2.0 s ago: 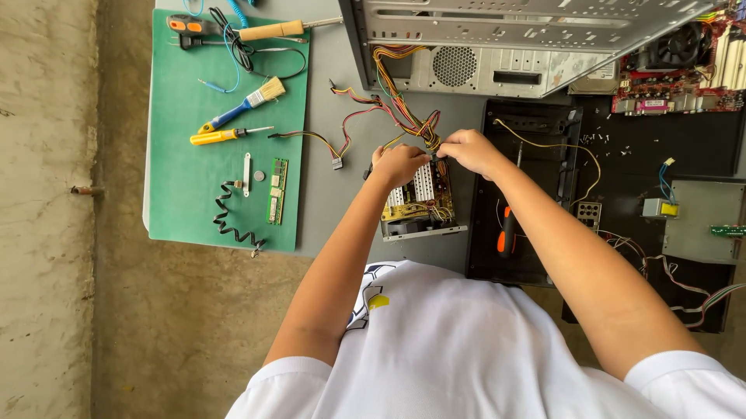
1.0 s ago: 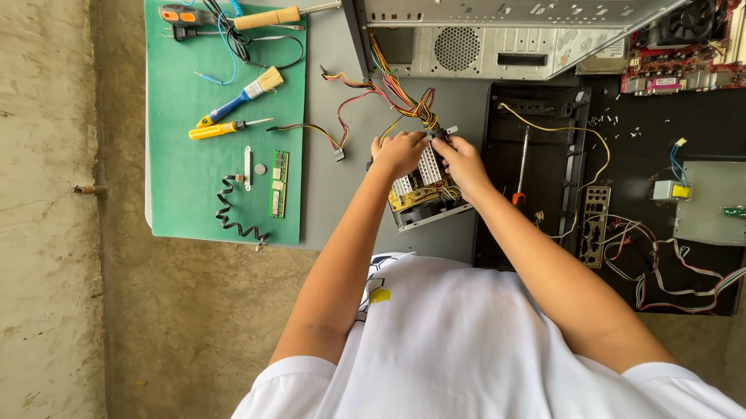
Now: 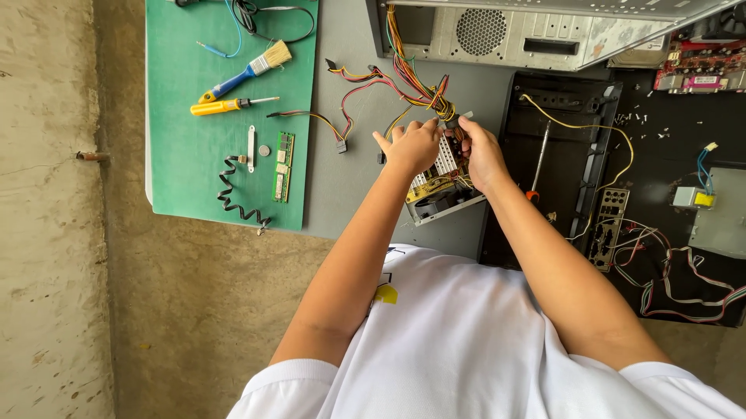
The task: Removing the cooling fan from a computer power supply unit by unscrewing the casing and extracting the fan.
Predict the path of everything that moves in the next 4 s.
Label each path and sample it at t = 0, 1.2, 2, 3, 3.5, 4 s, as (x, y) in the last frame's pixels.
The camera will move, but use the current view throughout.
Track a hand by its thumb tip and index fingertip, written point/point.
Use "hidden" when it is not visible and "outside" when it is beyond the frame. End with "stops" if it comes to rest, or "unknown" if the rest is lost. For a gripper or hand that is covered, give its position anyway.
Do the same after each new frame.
right hand: (457, 117)/(453, 129) (449, 113)/(446, 119) (469, 133)/(466, 116) (438, 213)/(449, 199) (432, 207)/(440, 193) (449, 165)/(464, 141)

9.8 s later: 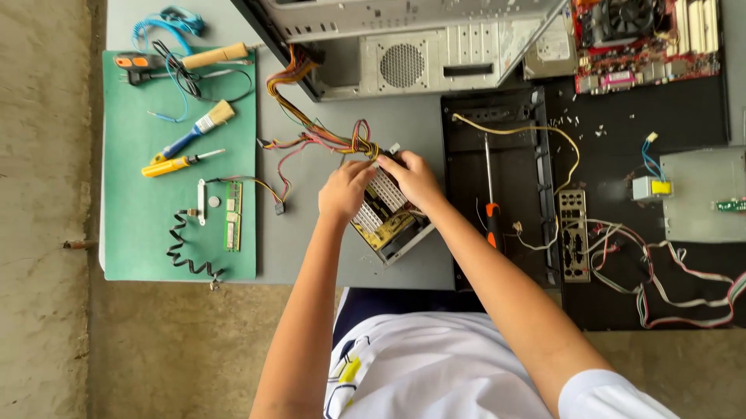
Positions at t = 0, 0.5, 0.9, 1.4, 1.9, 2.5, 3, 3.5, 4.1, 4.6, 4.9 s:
left hand: (373, 167)/(375, 164) (367, 175)/(376, 170) (373, 171)/(381, 171) (372, 174)/(374, 172) (398, 165)/(386, 167) (401, 170)/(381, 170) (397, 150)/(380, 176) (382, 166)/(378, 172) stops
right hand: (377, 159)/(384, 168) (378, 158)/(382, 167) (374, 166)/(384, 168) (386, 160)/(393, 163) (392, 205)/(412, 190) (393, 209)/(412, 193) (392, 206)/(413, 187) (406, 167)/(405, 165) (401, 167)/(404, 165) (395, 170)/(402, 170) (397, 170)/(400, 170)

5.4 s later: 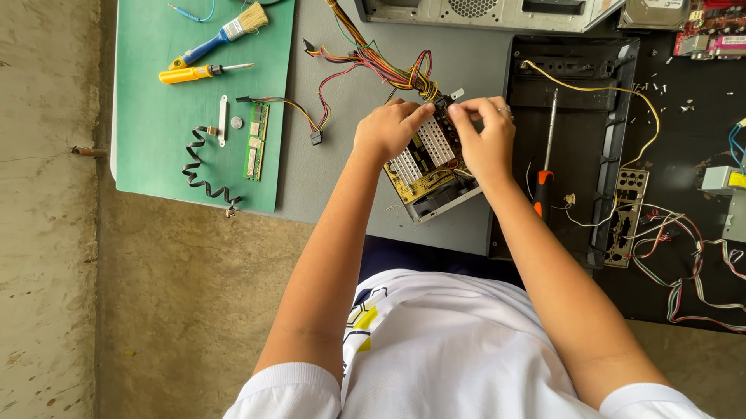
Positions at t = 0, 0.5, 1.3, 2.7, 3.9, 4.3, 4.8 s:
left hand: (431, 104)/(424, 114) (430, 104)/(422, 111) (429, 106)/(421, 113) (451, 113)/(446, 99) (457, 127)/(453, 117) (450, 109)/(443, 101) (435, 111)/(422, 121)
right hand: (455, 108)/(461, 111) (445, 122)/(446, 110) (433, 118)/(452, 107) (470, 118)/(469, 93) (454, 122)/(459, 113) (454, 126)/(460, 115) (450, 126)/(453, 121)

